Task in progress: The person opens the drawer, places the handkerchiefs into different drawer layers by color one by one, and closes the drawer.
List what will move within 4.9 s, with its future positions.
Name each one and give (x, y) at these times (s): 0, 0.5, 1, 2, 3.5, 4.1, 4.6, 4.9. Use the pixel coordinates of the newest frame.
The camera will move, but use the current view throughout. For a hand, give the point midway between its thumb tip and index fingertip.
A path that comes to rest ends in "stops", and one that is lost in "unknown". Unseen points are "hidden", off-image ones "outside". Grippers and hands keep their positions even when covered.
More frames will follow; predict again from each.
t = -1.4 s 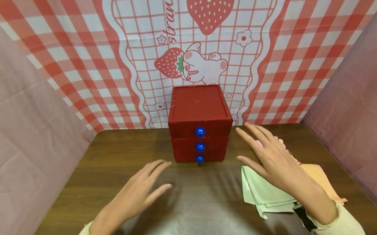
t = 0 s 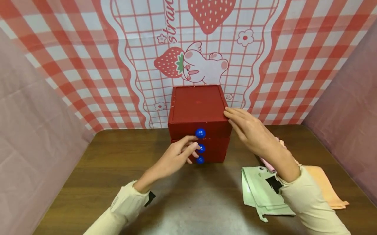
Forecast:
red drawer with blue knob: (200, 130) (200, 130) (201, 130) (201, 135) (204, 145) (205, 149) (206, 153) (206, 155)
left hand: (202, 142) (207, 134) (206, 133) (207, 139) (212, 160) (214, 169) (216, 178) (217, 183)

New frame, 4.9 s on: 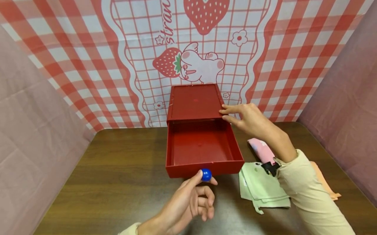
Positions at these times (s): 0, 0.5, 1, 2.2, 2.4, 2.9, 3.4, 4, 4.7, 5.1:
light green handkerchief: (263, 186) (263, 186) (263, 186) (263, 186) (263, 186) (263, 186) (262, 182) (252, 174) (255, 162) (254, 149)
right hand: (224, 116) (224, 115) (224, 115) (258, 138) (256, 145) (261, 161) (266, 164) (256, 155) (260, 147) (265, 136)

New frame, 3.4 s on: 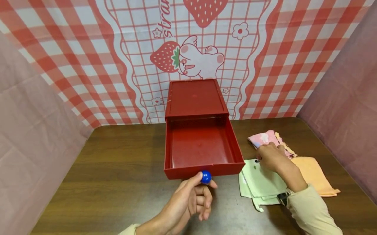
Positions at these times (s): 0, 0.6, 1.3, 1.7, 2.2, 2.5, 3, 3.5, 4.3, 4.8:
red drawer with blue knob: (202, 149) (202, 149) (202, 150) (202, 149) (202, 149) (202, 149) (202, 149) (202, 149) (202, 163) (203, 168)
light green handkerchief: (263, 181) (253, 173) (256, 161) (257, 148) (263, 145) (266, 141) (270, 124) (255, 121) (199, 134) (195, 143)
right hand: (266, 161) (256, 153) (260, 144) (265, 134) (274, 129) (281, 126) (298, 107) (286, 103) (223, 112) (211, 122)

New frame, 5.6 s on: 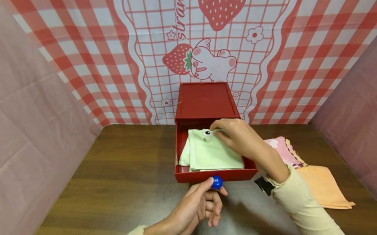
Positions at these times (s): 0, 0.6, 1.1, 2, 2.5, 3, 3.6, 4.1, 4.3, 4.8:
red drawer with blue knob: (216, 173) (216, 174) (216, 173) (215, 173) (217, 173) (217, 172) (217, 169) (215, 162) (214, 157) (212, 145)
left hand: (224, 184) (224, 185) (224, 185) (224, 185) (226, 184) (226, 183) (227, 179) (224, 171) (222, 165) (219, 152)
right hand: (215, 132) (214, 147) (213, 148) (221, 120) (221, 118) stops

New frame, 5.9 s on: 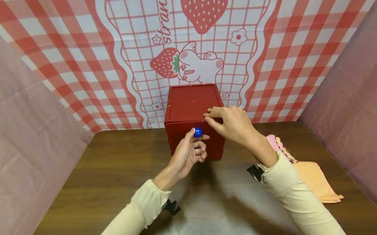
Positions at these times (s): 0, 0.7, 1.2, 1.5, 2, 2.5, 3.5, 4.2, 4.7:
red drawer with blue knob: (210, 144) (210, 144) (210, 144) (210, 144) (199, 144) (200, 146) (196, 150) (196, 153) (198, 156)
left hand: (206, 132) (204, 133) (199, 143) (197, 148) (206, 147) (205, 147) (206, 152) (206, 156) (206, 160)

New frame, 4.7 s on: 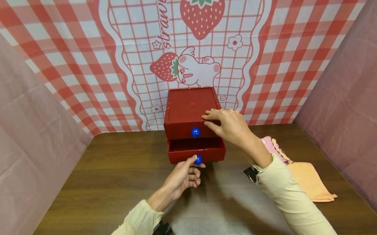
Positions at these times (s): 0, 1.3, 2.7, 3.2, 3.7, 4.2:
red drawer with blue knob: (197, 151) (199, 159) (199, 164) (197, 166) (196, 167) (200, 169)
left hand: (205, 161) (205, 174) (205, 185) (205, 185) (206, 186) (208, 188)
right hand: (206, 120) (207, 120) (207, 120) (209, 123) (238, 129) (254, 137)

